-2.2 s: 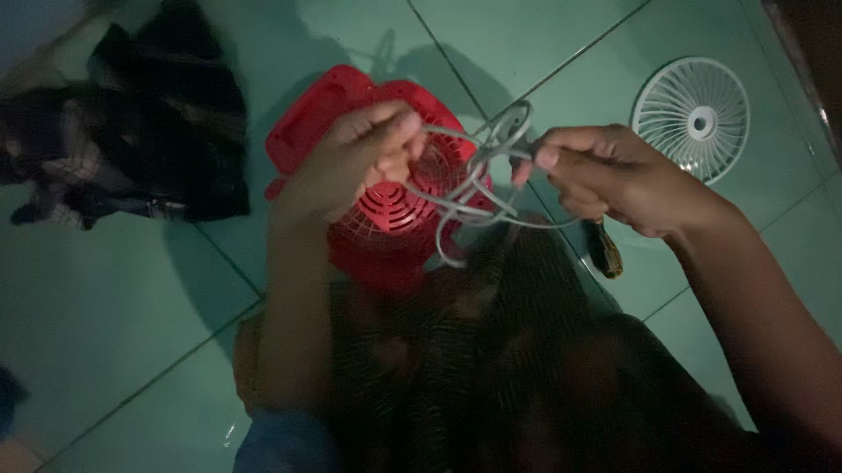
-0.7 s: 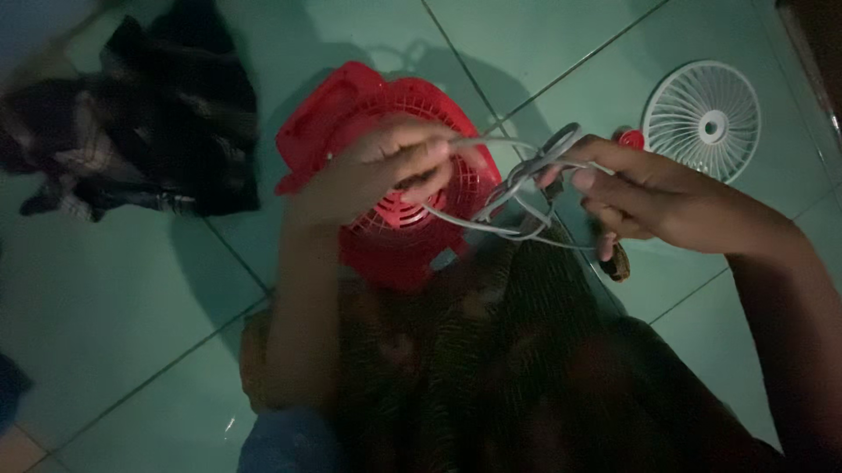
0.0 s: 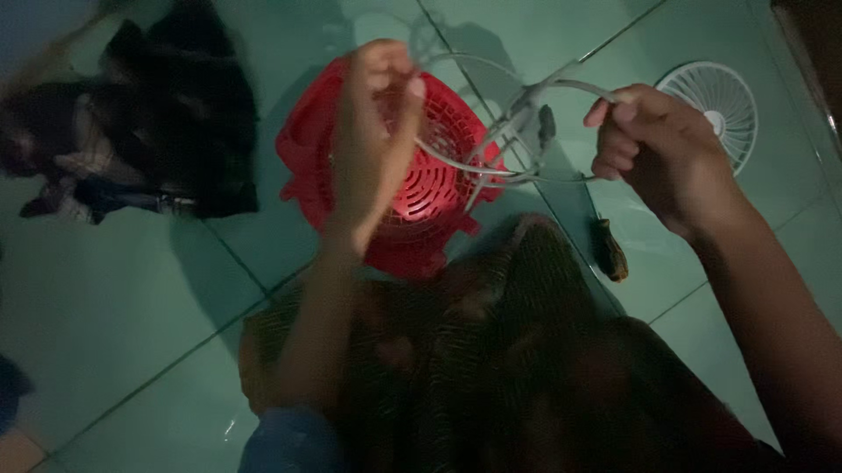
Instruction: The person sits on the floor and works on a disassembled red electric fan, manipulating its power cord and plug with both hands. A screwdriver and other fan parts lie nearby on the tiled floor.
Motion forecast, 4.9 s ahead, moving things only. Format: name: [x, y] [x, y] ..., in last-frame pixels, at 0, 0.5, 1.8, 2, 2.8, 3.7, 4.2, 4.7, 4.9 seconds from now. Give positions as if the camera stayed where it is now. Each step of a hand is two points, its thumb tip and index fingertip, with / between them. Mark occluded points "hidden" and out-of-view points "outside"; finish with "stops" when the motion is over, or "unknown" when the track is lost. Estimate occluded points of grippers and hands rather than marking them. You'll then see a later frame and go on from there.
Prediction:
grey power cord with plug: [510, 125] [527, 129] [499, 126] [523, 124] [545, 130] [527, 124] [567, 128] [534, 114] [524, 119]
left hand: [417, 87]/[409, 63] [511, 181]/[501, 161] [342, 72]/[356, 69] [411, 113]/[423, 79] [511, 191]/[518, 181] [440, 161]/[445, 159] [542, 178]/[527, 172] [484, 159]/[482, 148] [452, 165]/[446, 156]
right hand: [622, 114]/[597, 127] [635, 111]/[604, 94] [558, 159]/[545, 126] [587, 149]/[557, 125] [570, 166]/[616, 133] [595, 145]/[588, 152] [607, 158]/[611, 172] [580, 154]/[575, 192] [585, 159]/[575, 202]

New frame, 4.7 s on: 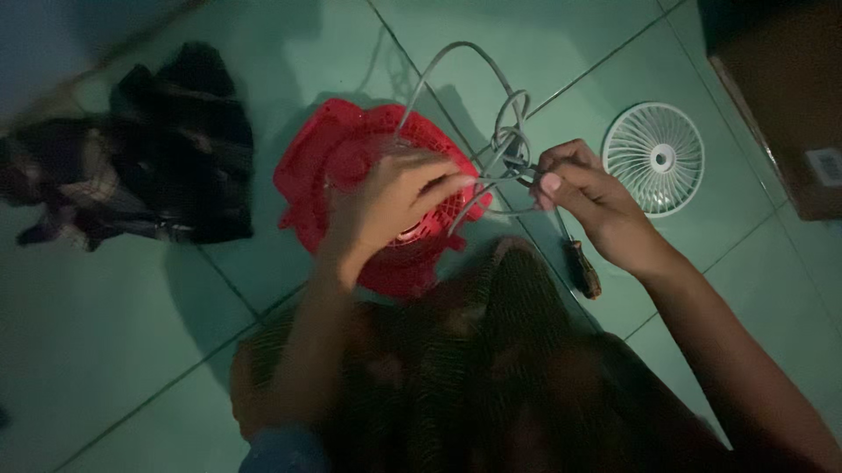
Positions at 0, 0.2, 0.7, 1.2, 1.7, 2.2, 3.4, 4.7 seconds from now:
grey power cord with plug: [507, 145] [498, 149] [497, 140] [515, 148] [518, 157] [510, 168] [515, 172] [489, 197]
left hand: [464, 184]/[462, 174] [437, 189]/[431, 181] [452, 184]/[440, 178] [499, 191]/[490, 173] [497, 192]/[484, 198] [496, 200]/[475, 193] [499, 185]/[504, 188] [441, 179]/[439, 197]
right hand: [547, 178]/[546, 212] [551, 182]/[545, 220] [539, 193]/[515, 190] [554, 182]/[533, 190] [546, 183]/[557, 208] [539, 204]/[542, 217] [603, 185]/[595, 211] [509, 207]/[502, 203]

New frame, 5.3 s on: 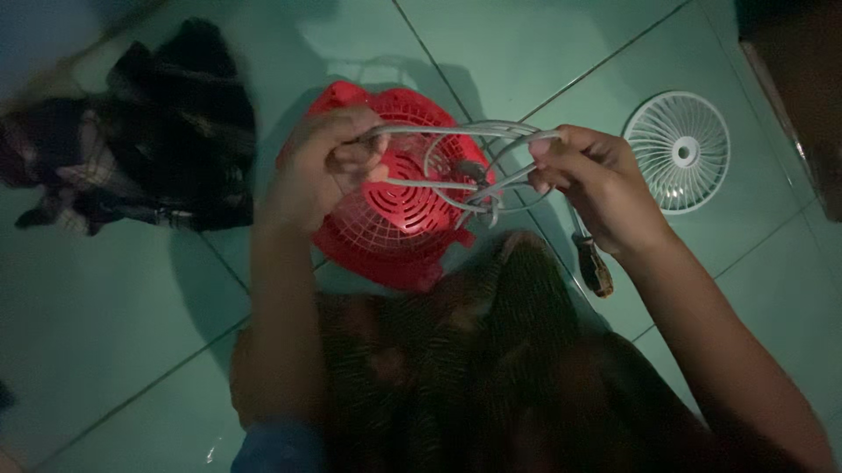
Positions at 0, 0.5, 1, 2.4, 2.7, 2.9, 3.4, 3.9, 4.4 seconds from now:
grey power cord with plug: [476, 171] [483, 168] [515, 157] [517, 132] [521, 133] [523, 135] [514, 125] [519, 137] [506, 131]
left hand: [351, 115]/[371, 141] [338, 126]/[362, 104] [504, 205]/[473, 103] [505, 178]/[496, 151] [508, 177]/[507, 158] [510, 179]/[510, 172] [493, 156]/[486, 142] [506, 174]/[513, 159] [486, 157]/[487, 131]
right hand: [540, 148]/[533, 157] [544, 158]/[546, 147] [594, 118]/[588, 100] [552, 192]/[558, 134] [566, 199]/[567, 134] [570, 210]/[575, 133] [566, 200]/[578, 171] [599, 194]/[579, 179] [594, 199]/[625, 215]

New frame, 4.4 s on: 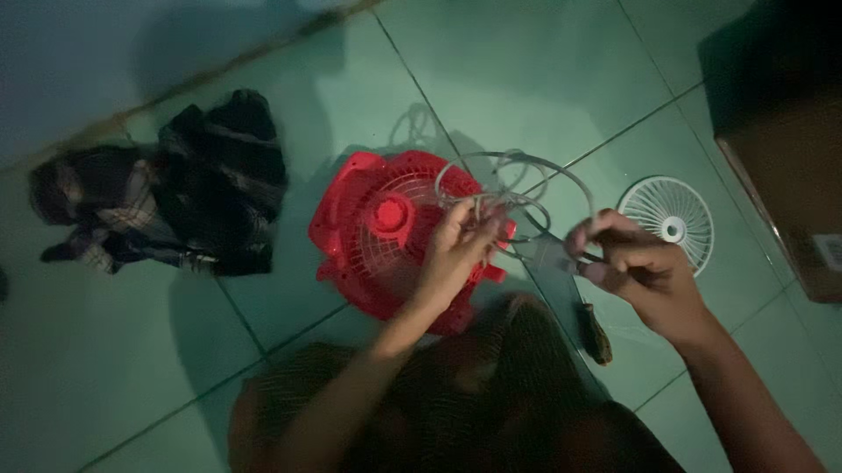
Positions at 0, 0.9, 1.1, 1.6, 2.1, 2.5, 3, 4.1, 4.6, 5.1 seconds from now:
grey power cord with plug: [518, 204] [506, 208] [484, 219] [509, 217] [492, 203] [526, 197] [500, 226] [477, 184] [489, 178] [536, 193]
left hand: [499, 225]/[499, 201] [422, 164]/[438, 182] [405, 174]/[402, 181] [422, 191]/[450, 152] [402, 179]/[414, 194] [435, 188]/[456, 149] [413, 184]/[438, 182] [414, 176]/[444, 163] [475, 205]/[496, 239] [536, 271]/[545, 251]
right hand: [599, 270]/[626, 286] [664, 184]/[657, 213] [609, 209]/[609, 236] [575, 220]/[581, 233] [702, 155]/[676, 190] [681, 164]/[669, 172] [658, 220]/[638, 219] [478, 210]/[481, 199] [491, 189]/[486, 187] [564, 172]/[550, 196]

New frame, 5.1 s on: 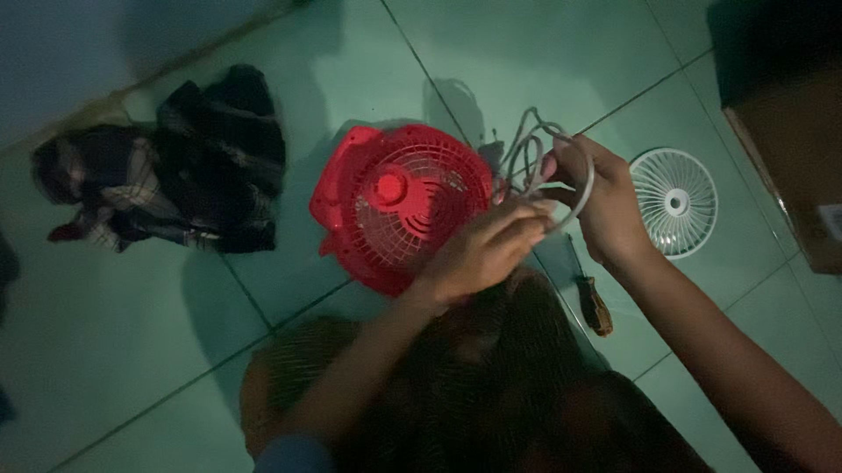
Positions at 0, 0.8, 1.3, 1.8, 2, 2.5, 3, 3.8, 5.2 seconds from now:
grey power cord with plug: [537, 164] [528, 180] [536, 176] [555, 191] [554, 203] [544, 196] [549, 188] [565, 219] [534, 194]
left hand: [536, 242]/[546, 223] [446, 153]/[466, 163] [462, 163]/[480, 171] [504, 190]/[524, 200] [506, 192]/[526, 198] [489, 173]/[513, 181] [474, 174]/[498, 178] [516, 206]/[527, 209] [484, 223]/[511, 212]
right hand: [565, 142]/[551, 167] [615, 168]/[604, 164] [541, 249]/[554, 219] [531, 241]/[543, 221] [528, 238]/[538, 220] [563, 219]/[557, 221] [640, 208]/[641, 226] [574, 247]/[571, 254] [605, 278]/[591, 255]

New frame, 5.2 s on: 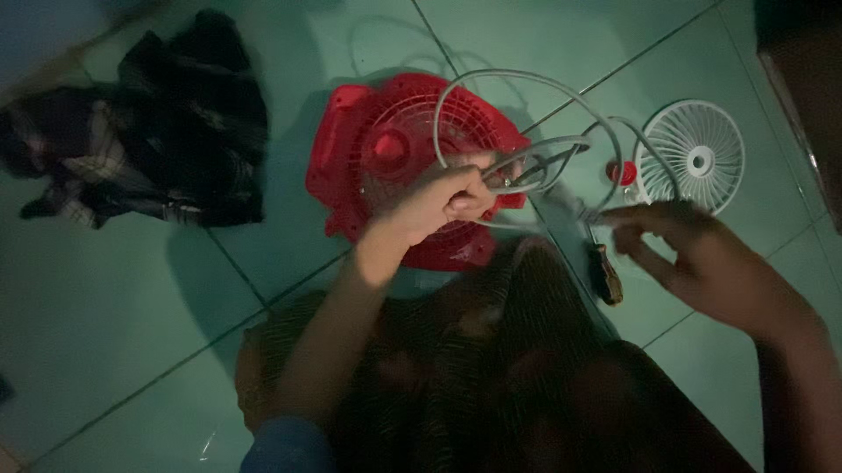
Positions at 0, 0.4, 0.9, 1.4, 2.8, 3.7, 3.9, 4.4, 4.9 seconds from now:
grey power cord with plug: [546, 155] [540, 172] [555, 178] [545, 211] [553, 221] [564, 175] [563, 184] [559, 174] [537, 192]
left hand: [489, 188]/[520, 175] [502, 195]/[491, 182] [462, 190]/[524, 193] [508, 156]/[522, 181] [487, 139]/[478, 172] [452, 122]/[453, 153] [465, 165]/[472, 207] [381, 131]/[395, 142] [471, 235]/[483, 193]
right hand: [623, 247]/[608, 223] [624, 222]/[619, 203] [542, 208]/[531, 190] [548, 190]/[523, 188] [579, 215]/[563, 214] [614, 192]/[599, 219] [639, 176]/[598, 220] [584, 196]/[589, 197] [556, 205]/[556, 234]

